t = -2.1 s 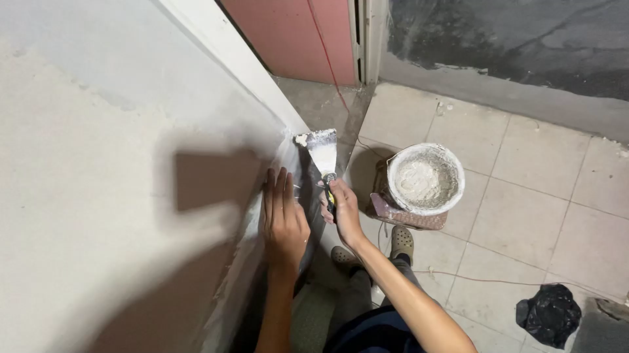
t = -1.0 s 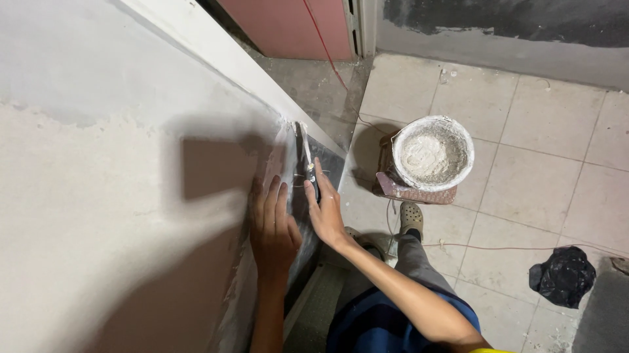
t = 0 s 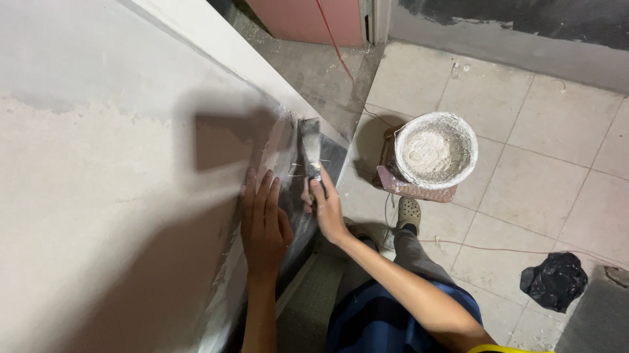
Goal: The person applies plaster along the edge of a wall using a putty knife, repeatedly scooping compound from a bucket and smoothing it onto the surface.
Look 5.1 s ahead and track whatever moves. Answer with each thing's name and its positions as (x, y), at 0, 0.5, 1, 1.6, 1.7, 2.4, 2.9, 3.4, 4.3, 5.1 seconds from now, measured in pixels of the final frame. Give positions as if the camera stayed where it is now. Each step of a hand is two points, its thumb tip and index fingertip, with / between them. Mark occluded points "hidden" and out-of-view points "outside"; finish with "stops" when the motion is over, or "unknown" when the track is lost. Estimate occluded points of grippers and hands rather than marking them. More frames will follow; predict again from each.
putty knife with black and yellow handle: (313, 159) (319, 161) (327, 157) (323, 160) (319, 159) (322, 162) (323, 164) (318, 164) (321, 163) (311, 162)
left hand: (272, 205)/(276, 180) (276, 204)/(279, 179) (278, 204)/(280, 180) (288, 202)/(280, 170) (288, 204)/(279, 170) (276, 216)/(279, 182) (279, 218)/(280, 181) (287, 215)/(287, 178) stops
right hand: (313, 181)/(313, 160) (324, 180)/(311, 167) (333, 174)/(318, 164) (323, 176)/(325, 160) (317, 177)/(322, 159) (318, 181)/(328, 162) (319, 180)/(330, 163) (315, 179)/(324, 160) (320, 178)/(328, 160) (308, 176)/(316, 154)

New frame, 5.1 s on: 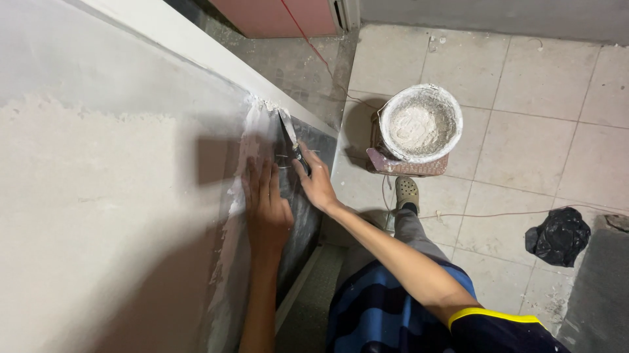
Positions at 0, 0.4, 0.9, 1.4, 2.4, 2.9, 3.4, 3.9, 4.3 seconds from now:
putty knife with black and yellow handle: (294, 144) (295, 146) (310, 142) (290, 143) (309, 139) (308, 132) (315, 130) (299, 139) (286, 154)
left hand: (275, 200)/(271, 164) (274, 200)/(271, 164) (274, 200)/(270, 164) (269, 197)/(264, 162) (271, 197)/(262, 164) (276, 198)/(264, 168) (272, 201)/(259, 171) (266, 204)/(254, 173) (257, 209)/(245, 183)
right hand: (293, 160)/(299, 136) (297, 163)/(300, 138) (314, 156)/(316, 138) (302, 148)/(291, 161) (318, 141)/(313, 156) (319, 131)/(317, 147) (323, 133)/(322, 144) (309, 158)/(304, 131) (294, 176)/(290, 146)

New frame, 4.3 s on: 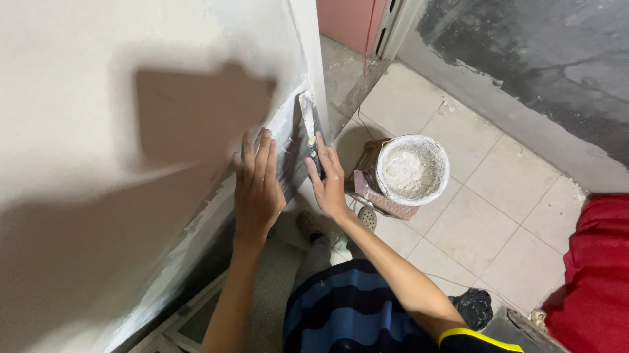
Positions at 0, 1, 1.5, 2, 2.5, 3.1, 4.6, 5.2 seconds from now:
putty knife with black and yellow handle: (312, 137) (316, 140) (346, 117) (345, 109) (343, 102) (344, 122) (328, 145) (327, 141)
left hand: (264, 172)/(270, 141) (268, 172)/(274, 141) (280, 174)/(286, 143) (284, 177)/(286, 140) (284, 178)/(287, 141) (286, 178)/(290, 141) (280, 179)/(294, 145) (277, 180)/(293, 148)
right hand: (307, 161)/(319, 133) (314, 163)/(324, 141) (352, 121)/(345, 130) (351, 111)/(342, 121) (350, 107)/(340, 113) (349, 126)/(341, 136) (320, 164)/(333, 145) (317, 163)/(334, 138)

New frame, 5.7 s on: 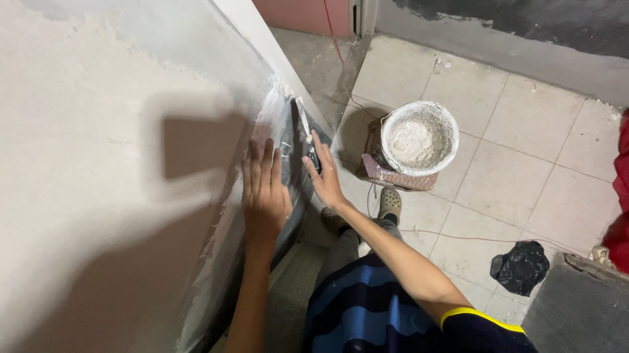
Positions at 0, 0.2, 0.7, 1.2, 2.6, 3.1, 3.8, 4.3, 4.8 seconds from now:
putty knife with black and yellow handle: (308, 136) (301, 141) (301, 147) (329, 130) (328, 121) (328, 119) (307, 137) (300, 138) (299, 141)
right hand: (303, 160)/(314, 131) (299, 167)/(308, 138) (299, 172)/(309, 143) (334, 134)/(327, 146) (336, 121)/(330, 129) (336, 119)/(331, 132) (305, 155)/(316, 133) (298, 155)/(306, 133) (298, 156)/(303, 138)

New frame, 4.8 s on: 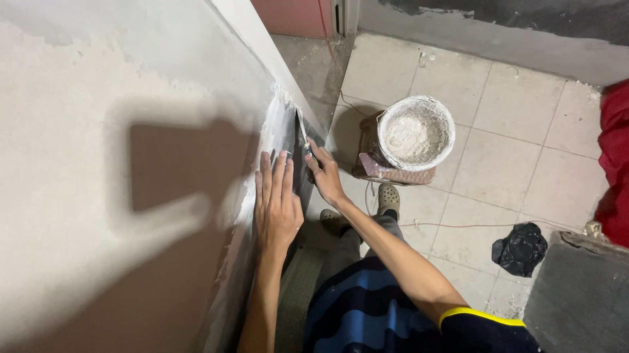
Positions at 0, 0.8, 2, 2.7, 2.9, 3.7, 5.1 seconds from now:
putty knife with black and yellow handle: (306, 140) (375, 156) (401, 150) (407, 146) (406, 150) (399, 152) (397, 153)
left hand: (287, 193)/(287, 159) (321, 179)/(322, 146) (383, 176)/(365, 131) (378, 174)/(372, 124) (375, 171)/(372, 123) (382, 168)/(368, 120) (382, 172)/(366, 124)
right hand: (307, 156)/(309, 137) (375, 170)/(378, 153) (403, 154)/(403, 149) (413, 151)/(415, 148) (410, 154)/(414, 154) (405, 157)/(408, 155) (402, 160)/(405, 159)

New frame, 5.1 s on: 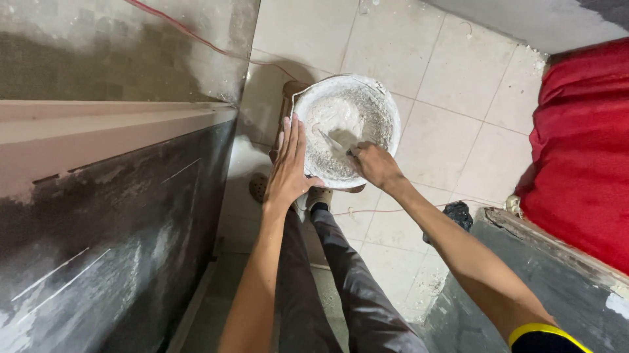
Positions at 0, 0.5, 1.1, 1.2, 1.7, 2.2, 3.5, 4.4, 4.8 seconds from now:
putty knife with black and yellow handle: (344, 150) (344, 155) (327, 175) (313, 182) (236, 196) (213, 195) (213, 204) (226, 189) (211, 193)
left hand: (322, 186)/(299, 121) (322, 187)/(298, 121) (283, 204)/(259, 176) (265, 223)/(239, 196) (193, 283)/(152, 265) (177, 310)/(151, 284) (170, 308)/(156, 278) stops
right hand: (351, 161)/(355, 157) (353, 161)/(354, 154) (341, 188)/(334, 176) (325, 195)/(318, 181) (243, 217)/(243, 198) (218, 216)/(223, 198) (212, 228)/(216, 206) (235, 206)/(232, 195) (215, 213)/(218, 196)

